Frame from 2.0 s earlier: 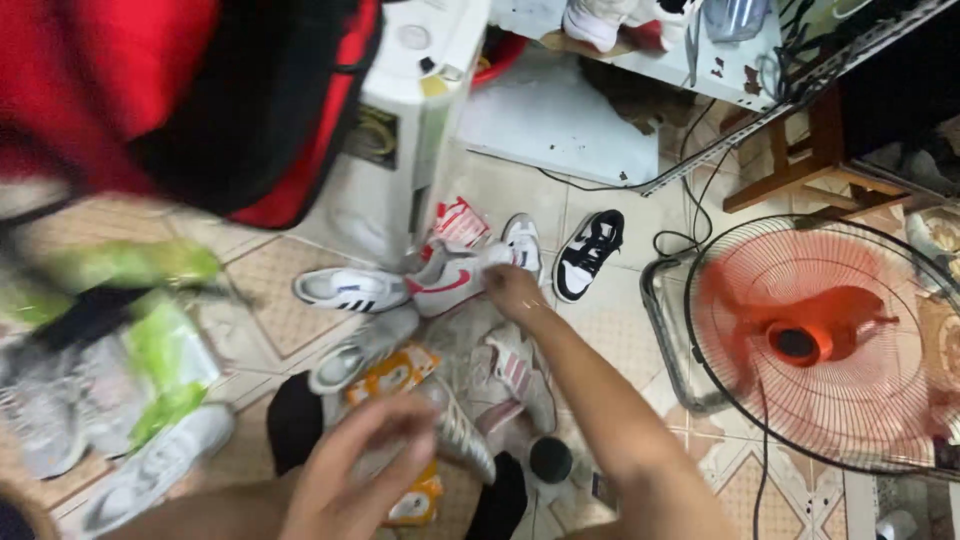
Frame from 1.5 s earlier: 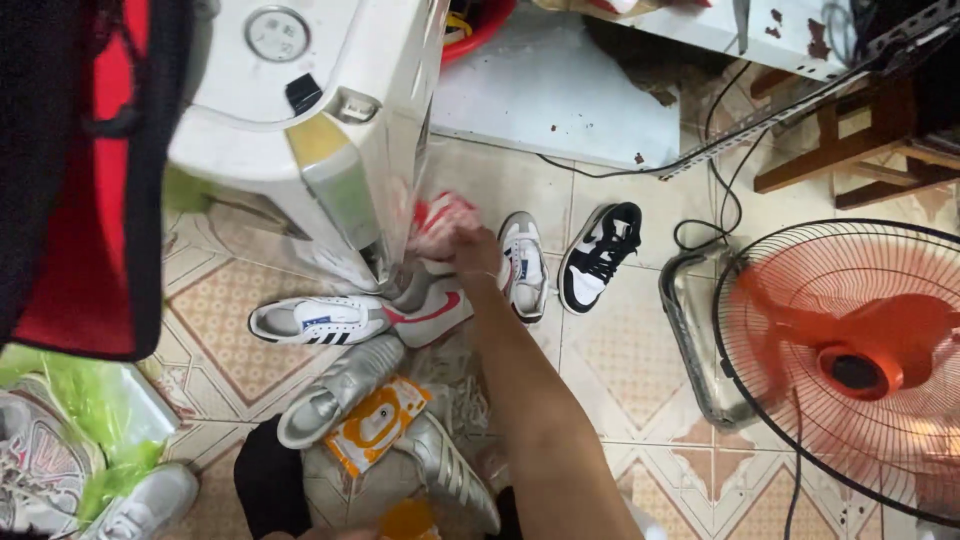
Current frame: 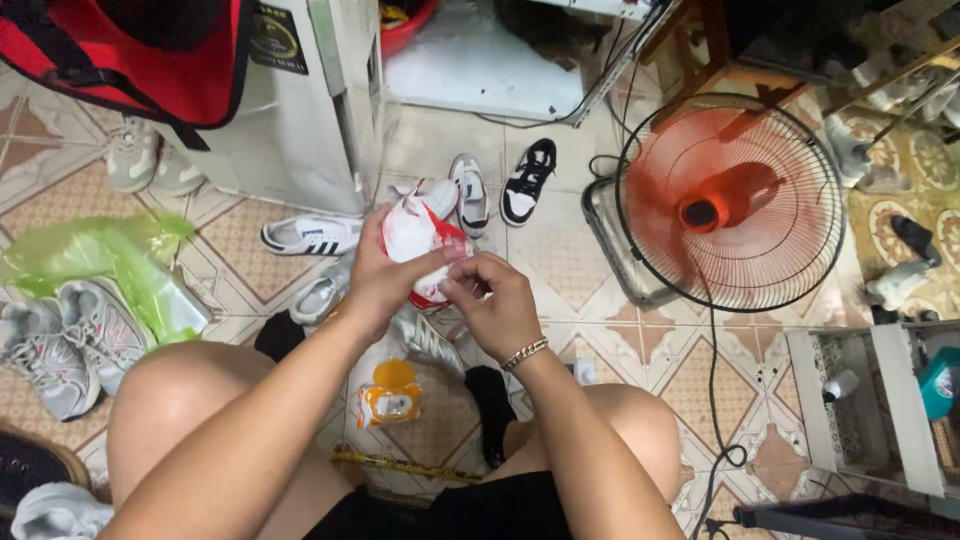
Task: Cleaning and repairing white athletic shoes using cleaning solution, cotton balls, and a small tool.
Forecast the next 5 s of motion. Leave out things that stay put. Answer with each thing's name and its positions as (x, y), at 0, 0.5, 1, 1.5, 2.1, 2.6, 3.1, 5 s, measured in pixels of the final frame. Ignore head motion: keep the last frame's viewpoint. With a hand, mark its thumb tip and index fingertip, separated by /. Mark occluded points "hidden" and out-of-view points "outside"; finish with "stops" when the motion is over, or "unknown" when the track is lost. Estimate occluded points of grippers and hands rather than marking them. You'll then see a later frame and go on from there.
red and white cotton ball bag: (422, 247) (396, 233) (362, 254) (351, 355) stops
white cotton ball: hidden (686, 245) hidden hidden (530, 225) (473, 235) (466, 246) hidden
translucent cleaning solution bottle: (579, 372) (579, 372) (579, 372) (559, 318) (440, 215) (400, 224) (356, 212) (210, 273)
left hand: (448, 253)/(393, 202) (404, 229)/(354, 216) (436, 278)/(392, 246) (460, 285)/(452, 255) (477, 250)/(439, 215) (400, 225)/(400, 206) (392, 217)/(402, 204) (205, 316)/(147, 284)
right hand: (446, 287)/(455, 280) (689, 257)/(696, 257) (572, 366)/(593, 357) (545, 326)/(566, 311) (506, 234)/(520, 187) (467, 245)/(478, 220) (454, 254)/(477, 215) unknown

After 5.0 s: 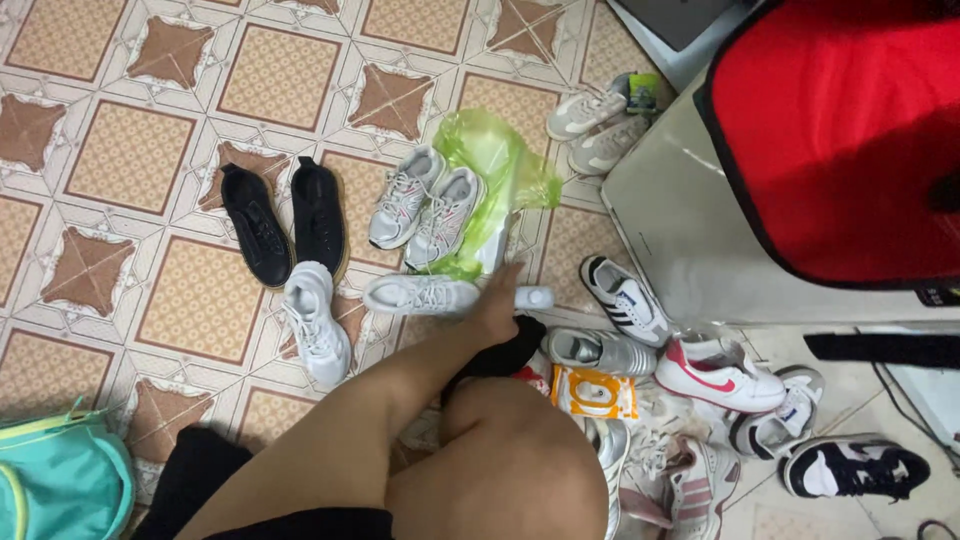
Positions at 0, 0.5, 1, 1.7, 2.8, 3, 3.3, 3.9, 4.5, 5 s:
white mesh running shoe with red trim: (444, 219) (463, 219) (494, 261) (578, 537) outside outside outside outside outside outside
left hand: (516, 315)/(519, 265) (465, 235)/(463, 215) (493, 273)/(494, 248) outside outside outside outside outside outside outside

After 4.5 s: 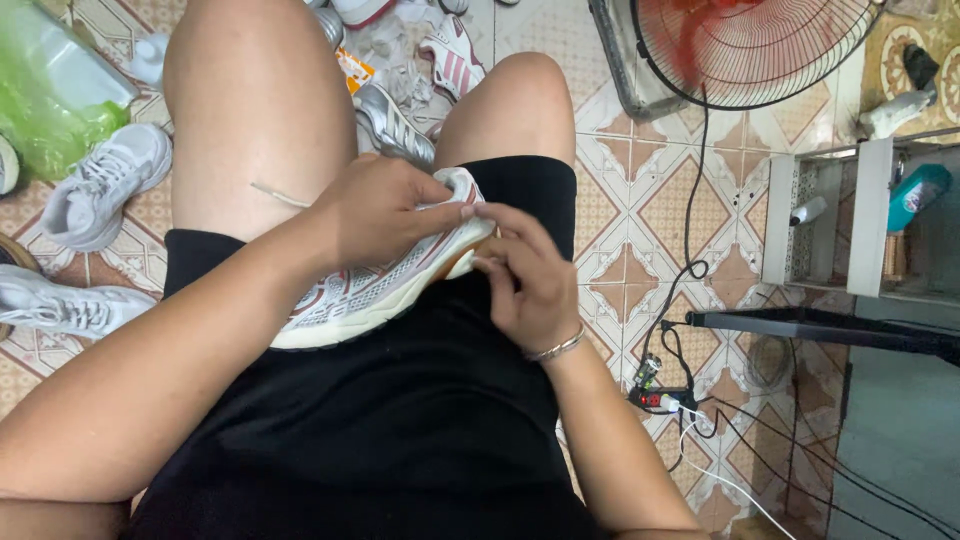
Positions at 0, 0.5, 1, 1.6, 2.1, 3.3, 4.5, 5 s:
white cotton ball: hidden (503, 219) hidden hidden hidden (529, 215) (488, 222) (498, 221)
left hand: (469, 209)/(456, 218) (472, 212)/(451, 226) (472, 203)/(444, 224) (473, 202)/(443, 227) (469, 201)/(438, 229) (449, 198)/(435, 223) (464, 225)/(447, 252) (462, 221)/(447, 254)
right hand: (491, 246)/(490, 245) (507, 225)/(509, 222) (492, 222)/(492, 222) (477, 232)/(479, 231) (477, 232)/(481, 229) (541, 210)/(543, 206) (483, 235)/(487, 228) (471, 238)/(479, 231)

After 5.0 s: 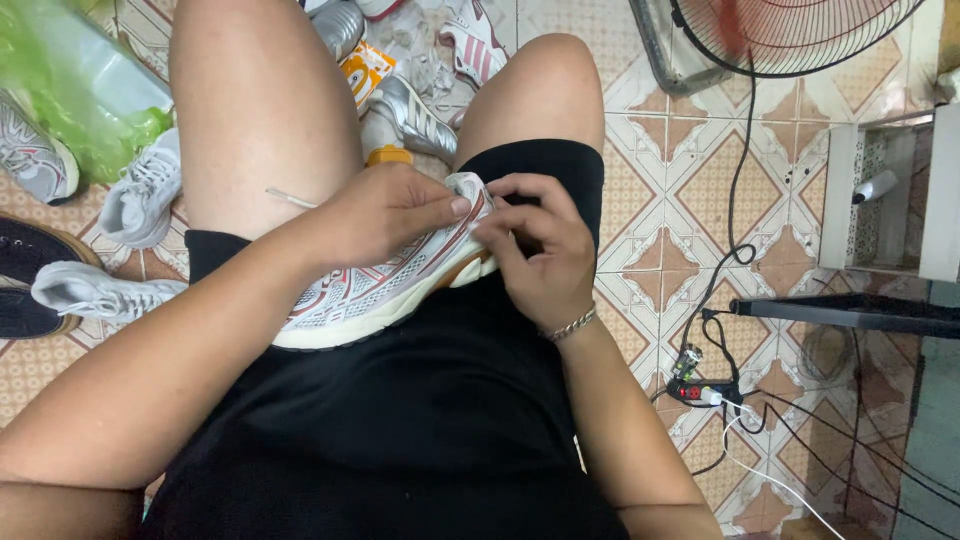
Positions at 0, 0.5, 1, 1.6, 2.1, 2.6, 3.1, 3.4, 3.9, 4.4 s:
white cotton ball: (505, 208) (515, 208) (547, 202) (591, 194) (435, 2) hidden hidden hidden hidden hidden
translucent cleaning solution bottle: (193, 64) (193, 64) (193, 64) (193, 64) (193, 64) (193, 64) (219, 51) (201, 3) outside outside
white mesh running shoe with red trim: (390, 276) (403, 278) (399, 268) (406, 269) (490, 317) (455, 304) (422, 291) (403, 284) stops
left hand: (468, 208)/(455, 241) (463, 201)/(433, 238) (439, 153)/(460, 201) (463, 214)/(455, 224) (546, 286)/(551, 286) outside (243, 62)/(213, 52) (221, 5)/outside (434, 13)/outside (493, 47)/(474, 7)
right hand: (477, 225)/(486, 218) (520, 207)/(521, 203) (471, 236)/(477, 226) (594, 194)/(594, 191) (453, 11)/outside (381, 207)/(386, 200) unknown

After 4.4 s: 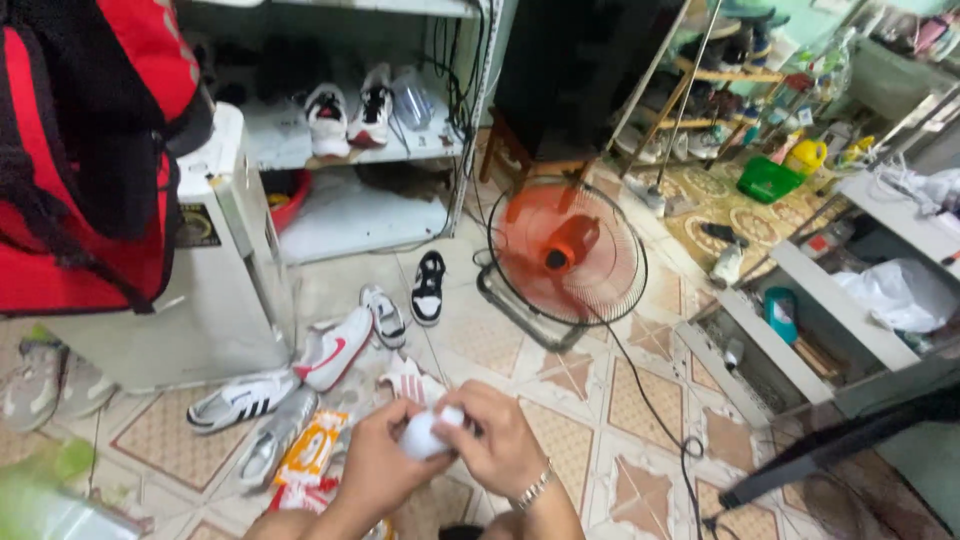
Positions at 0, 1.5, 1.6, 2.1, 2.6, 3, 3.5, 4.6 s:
white cotton ball: hidden hidden hidden (563, 357) (551, 383) (541, 404) (528, 431) (518, 436)
translucent cleaning solution bottle: (430, 434) (445, 430) (448, 439) (445, 427) (443, 471) (459, 450) (451, 422) (436, 400)
left hand: (448, 449)/(425, 429) (467, 450)/(446, 429) (469, 455)/(450, 431) (469, 447)/(445, 426) (467, 479)/(444, 445) (480, 454)/(457, 428) (473, 427)/(465, 413) (466, 425)/(483, 406)
right hand: (441, 429)/(445, 413) (452, 434)/(455, 400) (460, 446)/(451, 398) (544, 368)/(558, 344) (547, 533)/(560, 515) (569, 501)/(581, 487) (524, 449)/(530, 422) (514, 450)/(539, 413)

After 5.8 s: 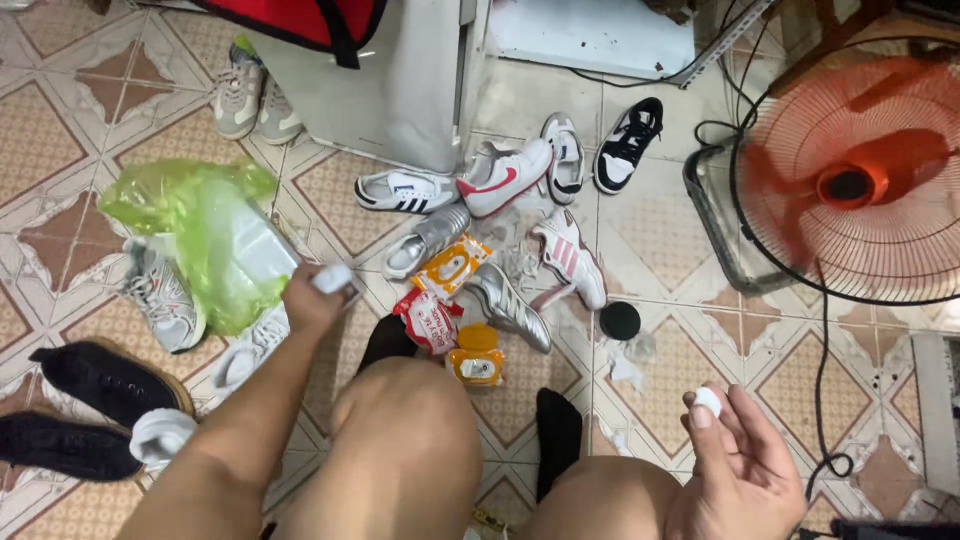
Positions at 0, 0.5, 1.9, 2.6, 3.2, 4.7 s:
white cotton ball: (706, 401) (706, 383) outside outside outside hidden
left hand: (350, 284)/(323, 271) (366, 299)/(307, 257) outside outside outside outside
right hand: (700, 413)/(734, 392) (701, 396)/(732, 374) outside outside outside outside

